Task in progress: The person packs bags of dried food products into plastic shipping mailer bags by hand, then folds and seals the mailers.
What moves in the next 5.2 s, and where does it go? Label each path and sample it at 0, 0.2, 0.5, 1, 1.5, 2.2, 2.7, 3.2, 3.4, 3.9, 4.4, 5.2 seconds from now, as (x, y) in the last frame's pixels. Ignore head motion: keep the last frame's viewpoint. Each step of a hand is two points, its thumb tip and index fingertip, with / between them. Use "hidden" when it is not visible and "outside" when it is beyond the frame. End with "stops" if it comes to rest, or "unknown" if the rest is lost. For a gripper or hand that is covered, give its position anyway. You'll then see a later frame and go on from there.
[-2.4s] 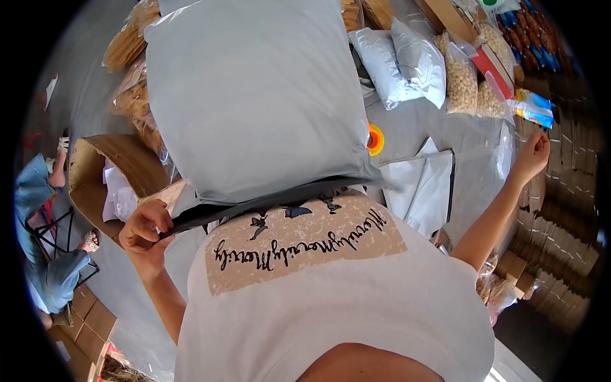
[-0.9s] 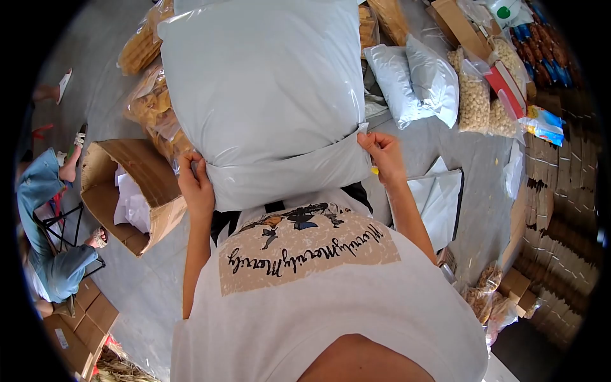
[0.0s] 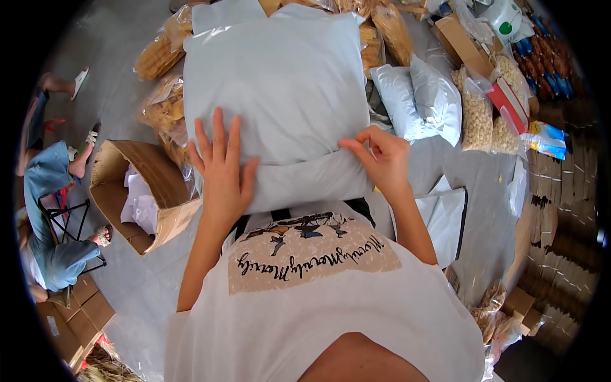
filled grey mailer bag: (277, 110) (269, 105) (269, 105) (269, 105) (269, 105) (293, 107) (420, 64) (436, 84) (431, 84) (434, 73) (452, 124) (436, 119)
left hand: (254, 155)/(239, 115) (316, 189)/(318, 123) (239, 188)/(249, 164) (140, 199)/(133, 195) (166, 187)/(148, 185) (250, 138)/(222, 115) (339, 10)/outside (244, 78)/(240, 55) (232, 80)/(230, 62) (233, 79)/(230, 68) (234, 76)/(232, 64) (285, 112)/(284, 103)
right hand: (343, 147)/(359, 149) (277, 188)/(293, 176) (212, 217)/(205, 191) (205, 214)/(172, 201) (277, 156)/(251, 139) (354, 135)/(363, 111) (457, 107)/(458, 108) (436, 105)/(439, 115) (436, 108)/(448, 138) (451, 103)/(446, 105) (457, 157)/(452, 154) (381, 89)/(384, 80)

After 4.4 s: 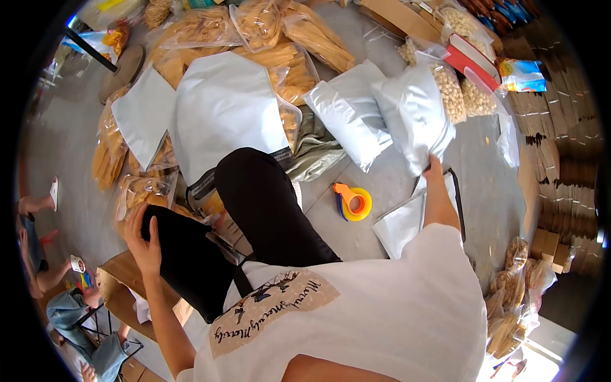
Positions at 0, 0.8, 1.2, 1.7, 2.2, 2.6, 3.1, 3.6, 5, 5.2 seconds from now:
filled grey mailer bag: (412, 117) (395, 140) stops
large clear bag of dried food sheets: (145, 196) (145, 196) (143, 207) (146, 192) (129, 185) (133, 189) (133, 162) (186, 225) (188, 241) (188, 241)
grey mailer bag with black lining: (227, 110) (227, 110) (227, 110) (232, 116) (231, 113) (235, 105) (269, 117) (283, 114) (266, 104) (261, 105)
left hand: (151, 217)/(144, 205) (217, 210)/(214, 199) (166, 210)/(167, 221) (135, 204)/(137, 203) (96, 213)/(98, 206) (73, 229)/(76, 219) (60, 249)/(63, 233) (216, 330)/(222, 331) (154, 103)/(158, 97) (142, 106)/(148, 100)
right hand: (428, 151)/(423, 148) (310, 128)/(310, 114) (265, 152)/(260, 148) (242, 162)/(235, 157) (241, 156)/(239, 155) (234, 168)/(223, 169) (224, 158)/(215, 156) (191, 85)/(189, 81) (180, 102)/(178, 97) (170, 106)/(172, 102)

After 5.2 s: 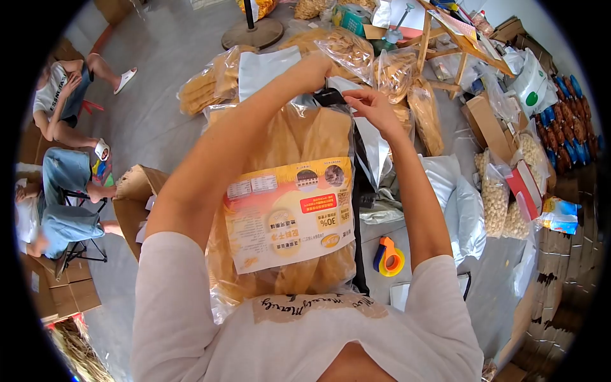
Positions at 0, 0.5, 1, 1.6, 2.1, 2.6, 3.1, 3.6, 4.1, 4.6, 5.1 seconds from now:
large clear bag of dried food sheets: (286, 201) (286, 201) (286, 201) (286, 201) (286, 201) (286, 201) (286, 201) (286, 201) (291, 185) (310, 225) hidden
grey mailer bag with black lining: (372, 143) (366, 147) (367, 149) (369, 138) (346, 101) (295, 92) (272, 94) (284, 185) (265, 150) (263, 231) (307, 228)
left hand: (319, 77)/(325, 78) (315, 72)/(319, 67) (320, 80)/(320, 79) (318, 69)/(320, 67) (277, 62)/(278, 56) (219, 98)/(222, 96) (193, 104)/(203, 118) (205, 252)/(201, 240) (167, 192)/(170, 165) (192, 259)/(193, 227) (216, 299)/(225, 282)
right hand: (349, 98)/(345, 95) (335, 97)/(340, 95) (341, 89)/(346, 95) (350, 96)/(351, 90) (385, 75)/(385, 66) (359, 111)/(356, 104) (365, 118)/(367, 104) (375, 258)/(366, 241) (413, 177)/(408, 159) (433, 267)/(432, 254) (260, 269)/(260, 258)

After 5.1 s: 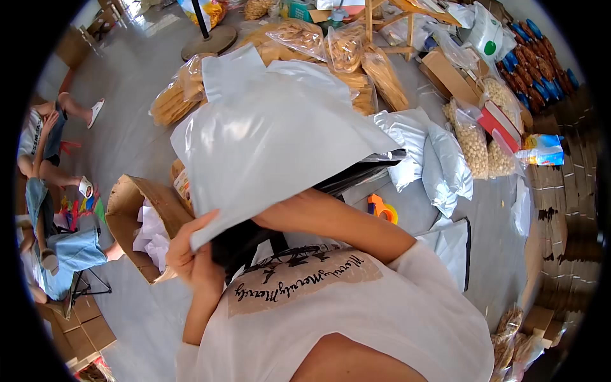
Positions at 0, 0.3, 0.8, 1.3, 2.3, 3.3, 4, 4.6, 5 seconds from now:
grey mailer bag with black lining: (277, 148) (275, 157) (260, 163) (245, 173) (223, 184) (232, 180) (252, 190) (255, 188) (279, 175)
left hand: (202, 233)/(209, 214) (206, 247)/(211, 230) (182, 253)/(184, 236) (168, 254)/(167, 238) (206, 233)/(203, 215) (189, 235)/(182, 225) (227, 280)/(226, 271) (220, 257)/(217, 251) (228, 235)/(226, 231)
right hand: (243, 204)/(241, 193) (313, 192)/(309, 175) (313, 189)/(312, 173) (353, 218)/(343, 194) (335, 220)/(323, 205) (352, 202)/(355, 192) (353, 223)/(346, 215) (362, 198)/(358, 199) (361, 220)/(360, 218)

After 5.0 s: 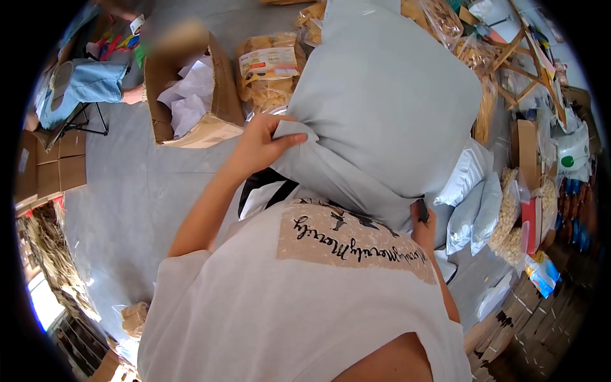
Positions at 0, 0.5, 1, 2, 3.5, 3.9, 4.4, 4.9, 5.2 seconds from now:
grey mailer bag with black lining: (382, 119) (379, 123) (381, 109) (369, 132) (368, 110) (370, 105) (372, 100) (394, 103) (476, 137)
left hand: (298, 140)/(297, 135) (286, 139)/(284, 134) (267, 138)/(271, 133) (242, 178)/(234, 169) (287, 108)/(288, 105) (291, 108)/(299, 94) (332, 133)/(315, 84) (404, 94)/(378, 54) (520, 137)/(502, 80)
right hand: (411, 210)/(410, 206) (439, 179)/(437, 181) (297, 127)/(298, 125) (529, 265)/(526, 263) (418, 175)/(415, 181) (424, 170)/(420, 165) (416, 168)/(425, 149) (441, 185)/(429, 156) (471, 213)/(467, 192)

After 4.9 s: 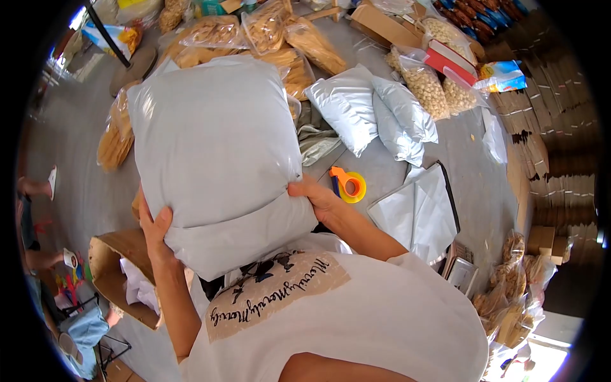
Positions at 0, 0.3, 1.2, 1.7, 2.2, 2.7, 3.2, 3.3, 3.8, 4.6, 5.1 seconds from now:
grey mailer bag with black lining: (220, 162) (293, 98) (379, 97) (373, 97) stops
clear labelled bag of dried food: (148, 217) (148, 217) (148, 217) (148, 217) (148, 217) (158, 204) (146, 182) (140, 179) (125, 189) (195, 222) (195, 222)
grey mailer bag with black lining: (224, 104) (224, 104) (224, 104) (224, 104) (220, 113) (217, 112) (212, 103) (214, 101) (218, 25) (150, 128) (183, 132)
left hand: (169, 206)/(156, 178) (230, 113)/(211, 69) (184, 149)/(175, 133) (242, 147)/(247, 146) (201, 198)/(204, 200) (198, 204)/(200, 208) (111, 158)/(120, 159) (100, 148)/(110, 148) (162, 205)/(160, 227) (115, 252)/(118, 244) (108, 173)/(108, 166)
right hand: (287, 189)/(273, 168) (354, 158)/(342, 140) (403, 112)/(419, 114) (204, 138)/(203, 142) (236, 150)/(235, 147) (231, 150)/(231, 148) (217, 107)/(218, 106) (219, 87)/(222, 88) outside (140, 163)/(142, 154) (132, 172)/(139, 154)

